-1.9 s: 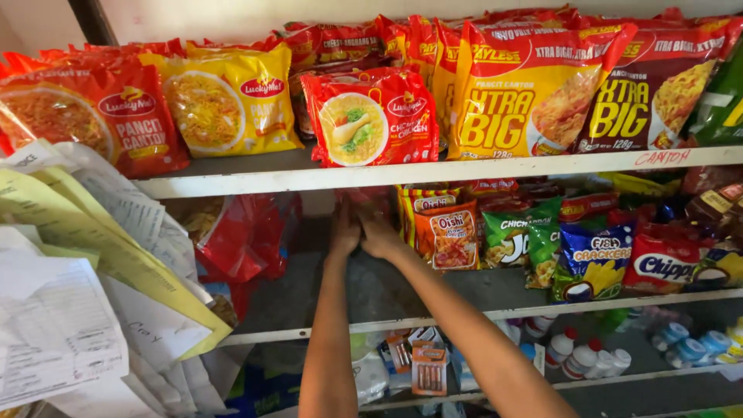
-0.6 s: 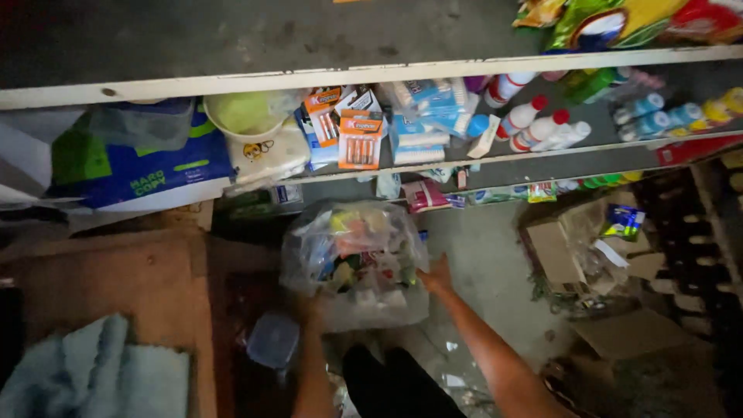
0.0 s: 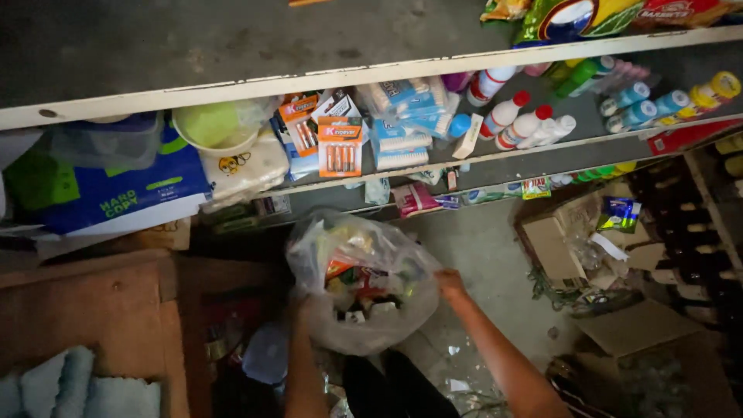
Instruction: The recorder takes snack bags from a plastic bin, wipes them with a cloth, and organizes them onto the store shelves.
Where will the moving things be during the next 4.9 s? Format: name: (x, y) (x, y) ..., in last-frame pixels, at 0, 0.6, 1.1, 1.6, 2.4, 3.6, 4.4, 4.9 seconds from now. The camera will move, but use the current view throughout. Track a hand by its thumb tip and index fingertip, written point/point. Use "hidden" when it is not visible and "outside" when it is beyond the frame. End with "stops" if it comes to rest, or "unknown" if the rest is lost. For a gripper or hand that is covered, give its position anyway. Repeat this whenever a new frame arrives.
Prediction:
clear plastic bag of snacks: (363, 282) (382, 260) (365, 257) (362, 265) (369, 273) outside stops
light blue cloth: (75, 389) (75, 389) (75, 389) (75, 389) (75, 389) outside (470, 186) (399, 295)
green Piattos snack bag: hidden hidden hidden hidden (380, 286) hidden outside outside
left hand: (300, 268)/(278, 264) (316, 250)/(297, 244) (366, 274)/(356, 264) (379, 291)/(379, 279) (380, 277)/(369, 256) unknown
right hand: (434, 264)/(437, 272) (458, 269)/(470, 267) (429, 262)/(438, 244) (394, 297)/(381, 293) (378, 301)/(382, 277) outside unknown

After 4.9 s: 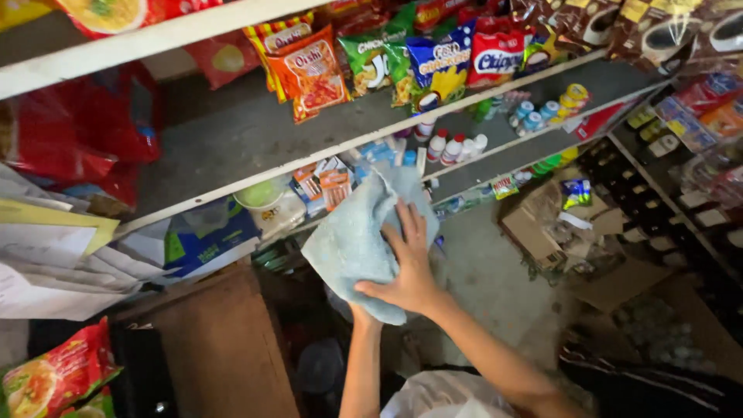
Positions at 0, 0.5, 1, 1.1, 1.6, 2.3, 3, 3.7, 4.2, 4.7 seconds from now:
light blue cloth: (366, 238) (433, 219) (451, 208) (402, 223) (382, 177) (386, 183) (387, 235) (354, 255) (200, 309) (226, 342)
green Piattos snack bag: (370, 234) (380, 211) (334, 232) (334, 237) (370, 253) (360, 238) (349, 230) (293, 307) (232, 392) (272, 280)
left hand: (343, 268)/(338, 246) (364, 234)/(341, 204) (324, 237)/(315, 227) (329, 231)/(335, 227) (361, 254)/(366, 244) (337, 251)/(346, 237) (352, 245)/(349, 233) (345, 269)/(334, 249) outside (233, 302)/(232, 286)
right hand: (358, 284)/(381, 223) (414, 231)/(425, 215) (443, 227)/(444, 209) (396, 260)/(408, 216) (387, 178)/(397, 174) (387, 206)/(388, 192) (383, 267)/(390, 230) (352, 285)/(345, 245) (208, 332)/(205, 330) (299, 283)/(276, 245)

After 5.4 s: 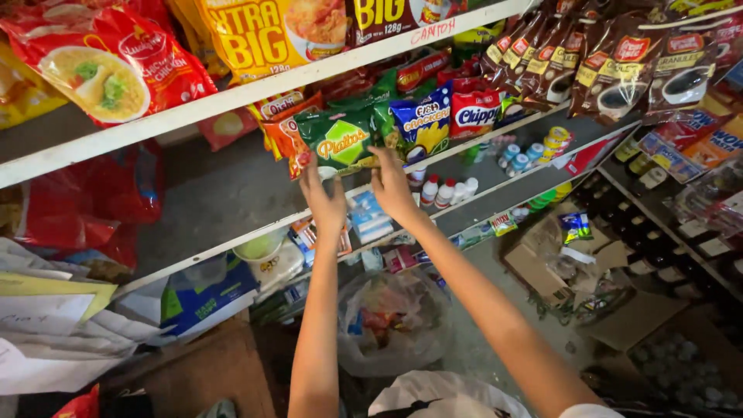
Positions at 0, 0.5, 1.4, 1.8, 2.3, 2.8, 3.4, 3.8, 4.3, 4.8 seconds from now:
clear plastic bag of snacks: (392, 322) (392, 322) (372, 324) (381, 323) (399, 326) (400, 327) (396, 343) stops
light blue cloth: (221, 410) (221, 410) (221, 410) (221, 410) (221, 410) (221, 410) (221, 410) (221, 410) outside (308, 395)
red Nagaraya snack bag: hidden hidden hidden hidden hidden hidden (405, 336) (353, 367) outside (257, 404)
left hand: (338, 179)/(312, 154) (349, 177)/(329, 157) (353, 330)/(352, 326) (387, 343)/(387, 342) (407, 359)/(403, 361) (407, 352)/(400, 343) (397, 337)/(379, 325) (365, 384)/(346, 359) outside outside/(236, 409)
right hand: (376, 169)/(374, 144) (366, 167)/(362, 152) (388, 317)/(385, 317) (403, 347)/(397, 341) (441, 316)/(450, 299) (416, 344)/(411, 343) (416, 331)/(412, 330) (365, 342)/(366, 339) outside (383, 327)/(369, 313)

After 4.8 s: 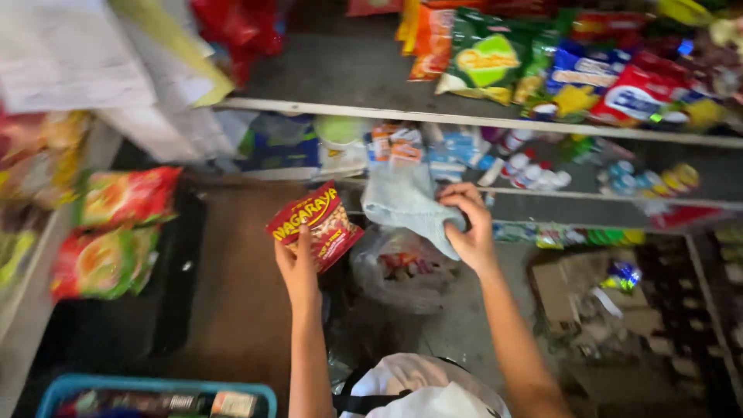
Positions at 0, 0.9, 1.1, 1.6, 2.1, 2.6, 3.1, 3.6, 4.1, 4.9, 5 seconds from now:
light blue cloth: (406, 204) (501, 201) (410, 226) (439, 217) (456, 265) (463, 223) (453, 218) (451, 234) (265, 267) (258, 239) (258, 239)
red Nagaraya snack bag: (316, 226) (399, 224) (377, 229) (420, 219) (436, 227) (393, 217) (418, 232) (411, 229) (187, 283) (499, 121) (509, 109)
left hand: (302, 230)/(298, 222) (381, 224)/(392, 215) (400, 234)/(417, 228) (387, 223)/(437, 212) (398, 227)/(397, 223) (388, 223)/(393, 216) (424, 246)/(430, 248) (420, 246)/(412, 232) (213, 305)/(207, 300) (489, 144)/(482, 115) (493, 121)/(486, 98)
right hand: (444, 223)/(440, 205) (559, 190)/(539, 185) (445, 238)/(451, 203) (454, 225)/(479, 198) (463, 235)/(475, 216) (486, 243)/(491, 226) (467, 209)/(475, 182) (476, 200)/(463, 189) (286, 239)/(283, 225) (515, 136)/(521, 128) (529, 114)/(558, 95)

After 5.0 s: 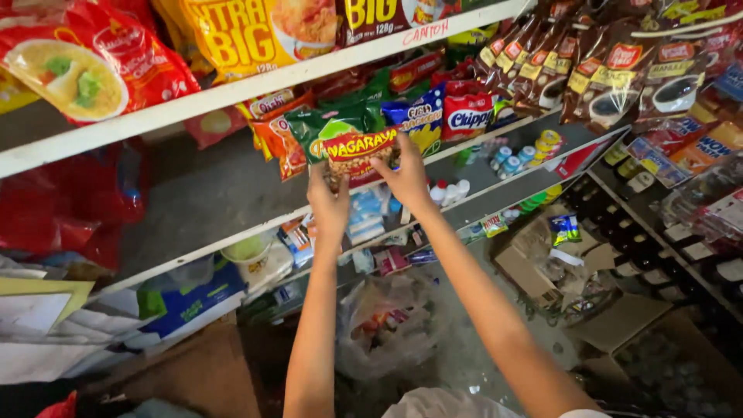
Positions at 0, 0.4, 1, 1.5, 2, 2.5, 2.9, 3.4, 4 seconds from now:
clear plastic bag of snacks: (389, 323) (389, 323) (389, 323) (389, 323) (366, 308) (373, 312) (372, 309) (376, 310) (396, 308)
red Nagaraya snack bag: (361, 156) (349, 143) (347, 138) (368, 181) stops
left hand: (348, 177)/(330, 162) (347, 164)/(329, 140) (350, 167)/(329, 139) (337, 233)/(317, 217) (364, 331)/(362, 323) (377, 346)/(371, 337) (370, 339)/(367, 340) (357, 323)/(351, 322) (365, 323)/(360, 321)
right hand: (370, 161)/(385, 135) (390, 150)/(407, 135) (397, 155)/(407, 134) (395, 208)/(398, 194) (394, 313)/(392, 309) (394, 338)/(393, 321) (386, 332)/(391, 333) (380, 332)/(379, 330) (387, 310)/(382, 295)

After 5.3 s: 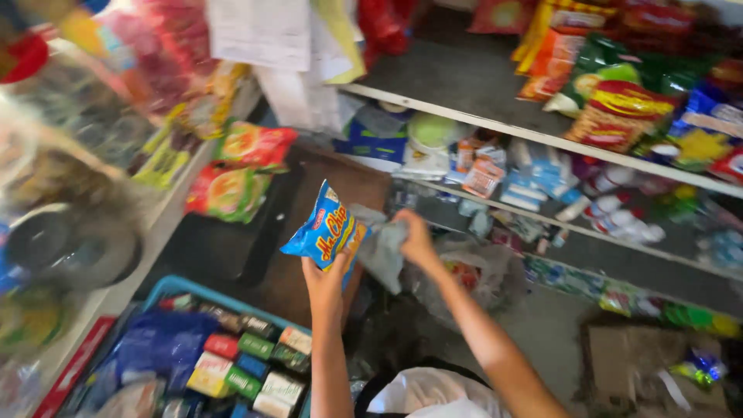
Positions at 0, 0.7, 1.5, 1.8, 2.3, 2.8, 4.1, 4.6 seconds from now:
light blue cloth: (381, 246) (588, 236) (604, 253) (544, 289) (636, 267) (550, 225) (438, 110) (438, 110)
blue Mr. Chips snack bag: (327, 232) (418, 229) (535, 226) (522, 237) (480, 249) (467, 258) (485, 96) (502, 46)
left hand: (346, 248)/(322, 232) (526, 263)/(533, 230) (485, 237)/(513, 232) (501, 243)/(502, 221) (484, 243)/(484, 232) (474, 246)/(485, 238) (475, 117)/(458, 89) (486, 54)/(479, 38)
right hand: (397, 237)/(394, 220) (519, 240)/(560, 225) (515, 268)/(574, 229) (528, 266)/(564, 255) (570, 285)/(595, 278) (514, 221)/(536, 213) (510, 104)/(513, 95) (506, 71)/(532, 42)

